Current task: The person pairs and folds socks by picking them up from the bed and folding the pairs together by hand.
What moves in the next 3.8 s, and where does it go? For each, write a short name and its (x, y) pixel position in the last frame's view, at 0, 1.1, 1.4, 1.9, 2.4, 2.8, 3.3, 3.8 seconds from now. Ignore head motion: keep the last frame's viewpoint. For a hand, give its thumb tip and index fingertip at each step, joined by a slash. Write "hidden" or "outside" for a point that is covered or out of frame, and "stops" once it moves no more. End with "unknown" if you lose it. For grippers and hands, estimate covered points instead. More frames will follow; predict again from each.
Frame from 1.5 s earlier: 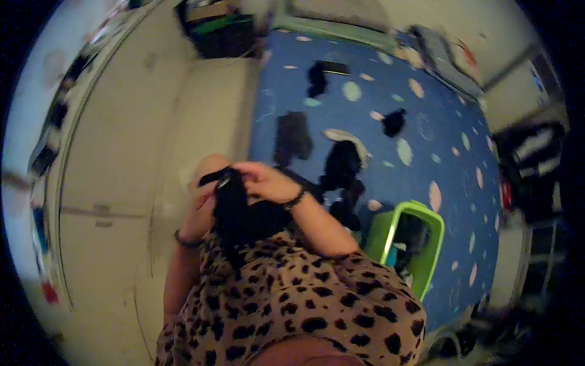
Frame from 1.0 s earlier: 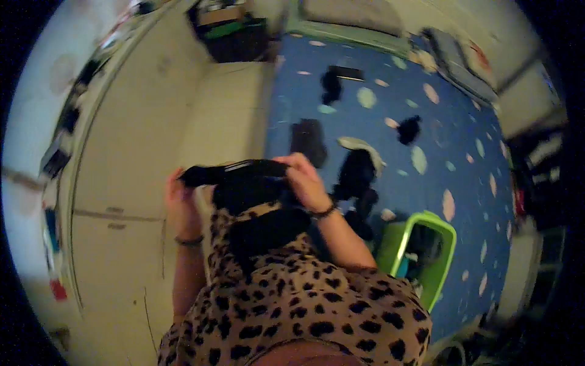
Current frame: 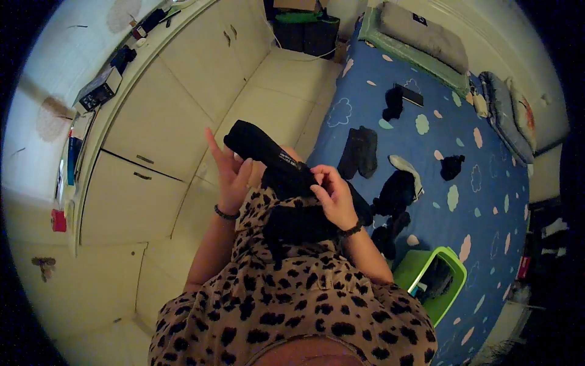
black sock with white lettering: (267, 153) (299, 144) (399, 124) (413, 137) stops
plain black sock: (451, 167) (451, 167) (451, 167) (450, 162) (383, 117) (315, 141) (289, 161) (295, 170)
left hand: (250, 160)/(205, 131) (295, 139)/(279, 99) (314, 148)/(314, 121) (311, 206)/(324, 191) (321, 130)/(330, 124) (268, 121)/(273, 114) (225, 131)/(247, 134) (271, 169)/(275, 155)
right hand: (314, 188)/(314, 173) (335, 160)/(332, 156) (413, 121)/(412, 119) (444, 167)/(449, 163) (408, 113)/(398, 105) (354, 133)/(353, 134) (338, 152)/(333, 146) (335, 133)/(327, 134)

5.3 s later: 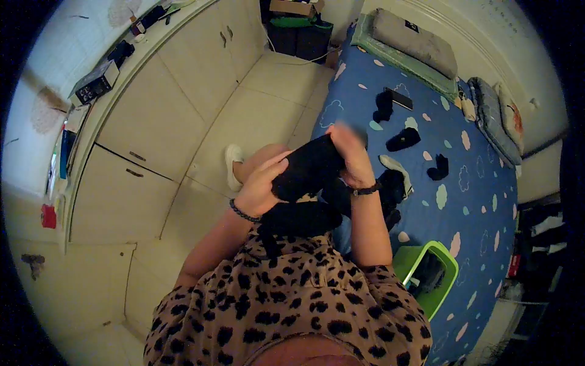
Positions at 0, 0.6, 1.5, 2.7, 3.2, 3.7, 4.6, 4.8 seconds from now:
plain black sock: (309, 167) (307, 166) (299, 164) (289, 173) (288, 172) (293, 171) stops
dark sock: (300, 220) (300, 220) (300, 220) (258, 228) (294, 216) (294, 216) (301, 213) (295, 215)
left hand: (286, 160)/(302, 152) (279, 165)/(291, 159) (283, 177)/(291, 149) (231, 203)/(234, 202) (267, 174)/(265, 160) (255, 180)/(255, 178) (269, 218)/(268, 206) (272, 223)/(280, 198)
right hand: (332, 135)/(329, 132) (338, 143)/(339, 133) (327, 145)/(325, 139) (281, 235)/(292, 228) (312, 170)/(317, 163) (324, 162)/(326, 158) (332, 192)/(329, 196) (311, 218)/(310, 215)

